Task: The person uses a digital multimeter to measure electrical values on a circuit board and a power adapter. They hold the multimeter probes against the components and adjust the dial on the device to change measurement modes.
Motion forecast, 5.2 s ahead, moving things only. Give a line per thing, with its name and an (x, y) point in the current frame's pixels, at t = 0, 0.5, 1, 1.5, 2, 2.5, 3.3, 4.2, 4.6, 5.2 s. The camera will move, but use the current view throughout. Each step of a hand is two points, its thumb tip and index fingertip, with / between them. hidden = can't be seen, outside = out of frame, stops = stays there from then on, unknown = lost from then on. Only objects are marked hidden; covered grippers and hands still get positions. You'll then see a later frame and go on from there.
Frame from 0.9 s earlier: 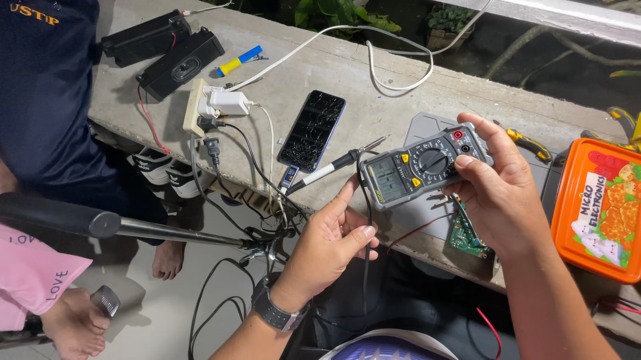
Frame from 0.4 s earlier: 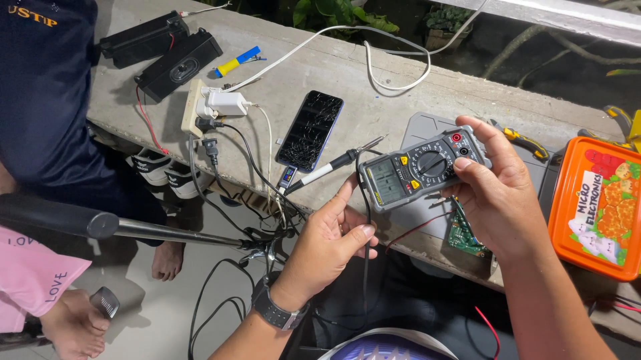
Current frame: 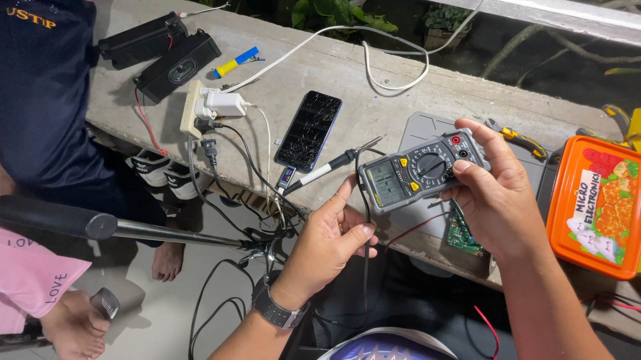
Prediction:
gray digital multimeter: (424, 170) (423, 176) (422, 180) (420, 184) (420, 186) (418, 186) (422, 187) (423, 183) (427, 175) (428, 173)
right hand: (456, 162)/(458, 121) (455, 167)/(454, 126) (455, 171)/(455, 131) (453, 175)/(452, 136) (453, 177)/(450, 137) (450, 177)/(448, 138) (455, 178)/(453, 140) (456, 177)/(455, 137) (459, 173)/(461, 134) (460, 170)/(464, 132)

